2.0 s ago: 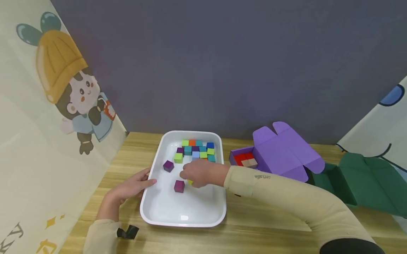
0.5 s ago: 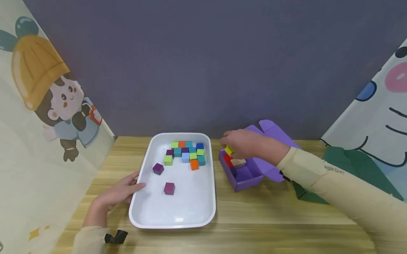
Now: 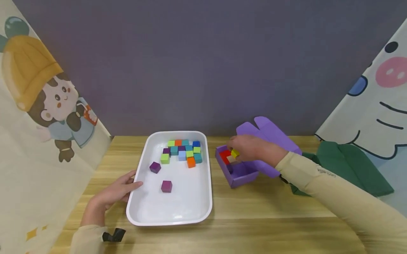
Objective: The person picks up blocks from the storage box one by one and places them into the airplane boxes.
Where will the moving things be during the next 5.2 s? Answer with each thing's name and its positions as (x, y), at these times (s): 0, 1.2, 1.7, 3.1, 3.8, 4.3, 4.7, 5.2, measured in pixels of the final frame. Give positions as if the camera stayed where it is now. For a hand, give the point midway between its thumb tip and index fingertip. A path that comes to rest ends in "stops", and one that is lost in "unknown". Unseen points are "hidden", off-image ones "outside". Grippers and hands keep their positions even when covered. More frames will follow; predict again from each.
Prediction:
yellow cube: (235, 153) (234, 161) (235, 162) (234, 166) stops
right hand: (235, 157) (237, 163) (237, 163) (239, 165) (241, 165) (219, 152) (196, 159) (192, 166)

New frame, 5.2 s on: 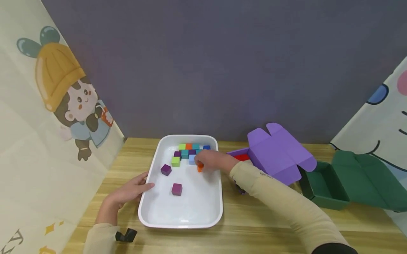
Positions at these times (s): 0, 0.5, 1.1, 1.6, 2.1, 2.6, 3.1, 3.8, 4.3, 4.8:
teal cube: hidden hidden (206, 167) (217, 163) (238, 164) (249, 163) (251, 166) (251, 169) stops
right hand: (202, 170) (205, 165) (207, 166) (216, 165) (241, 165) (252, 165) (254, 168) (252, 170) (257, 168) (257, 168)

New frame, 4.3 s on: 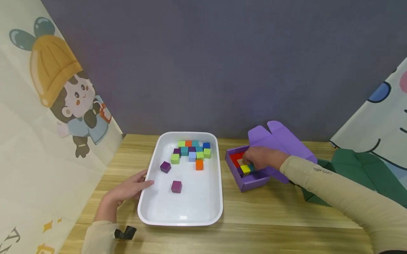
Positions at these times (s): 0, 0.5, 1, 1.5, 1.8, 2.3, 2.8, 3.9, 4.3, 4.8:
teal cube: (184, 151) (184, 151) (184, 151) (184, 151) (184, 151) (184, 151) (182, 151) (185, 155) (208, 157) (237, 164)
right hand: (257, 166) (257, 166) (246, 157) (215, 155) (189, 149) (177, 149) (182, 153) (185, 157) (208, 159) (238, 165)

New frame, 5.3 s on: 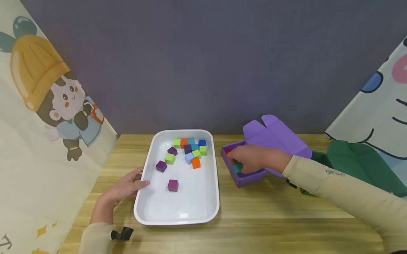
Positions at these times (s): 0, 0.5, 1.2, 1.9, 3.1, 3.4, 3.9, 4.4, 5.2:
right hand: (241, 169) (241, 169) (240, 173) (241, 171) (236, 156) (222, 146) (197, 144) (187, 143) (189, 152)

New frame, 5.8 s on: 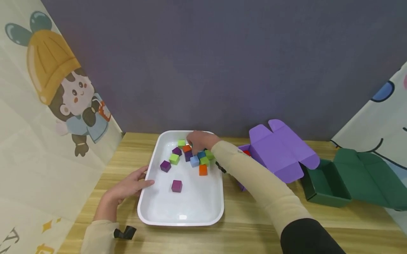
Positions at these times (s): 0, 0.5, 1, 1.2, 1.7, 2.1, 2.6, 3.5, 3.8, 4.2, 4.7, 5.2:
teal cube: (191, 144) (213, 150) (244, 158) (249, 164) (250, 172) (251, 174) (250, 174) (251, 179) stops
teal cube: (202, 155) (202, 155) (202, 155) (202, 155) (202, 155) (202, 155) (202, 155) (202, 155) (202, 155) (202, 155) (202, 155) (212, 160)
right hand: (194, 151) (214, 155) (246, 163) (251, 168) (255, 175) (254, 177) (253, 176) (241, 164) (219, 160) (202, 154) stops

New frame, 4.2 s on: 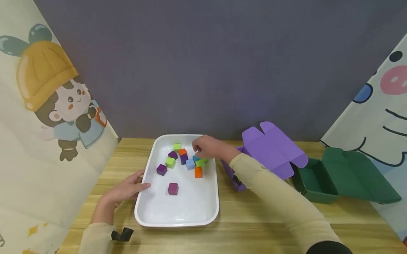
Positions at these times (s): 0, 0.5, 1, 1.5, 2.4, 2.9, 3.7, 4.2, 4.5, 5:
teal cube: (196, 158) (196, 158) (198, 158) (199, 159) (247, 166) (248, 172) (250, 175) stops
right hand: (197, 156) (194, 158) (196, 159) (197, 157) (246, 169) (249, 174) stops

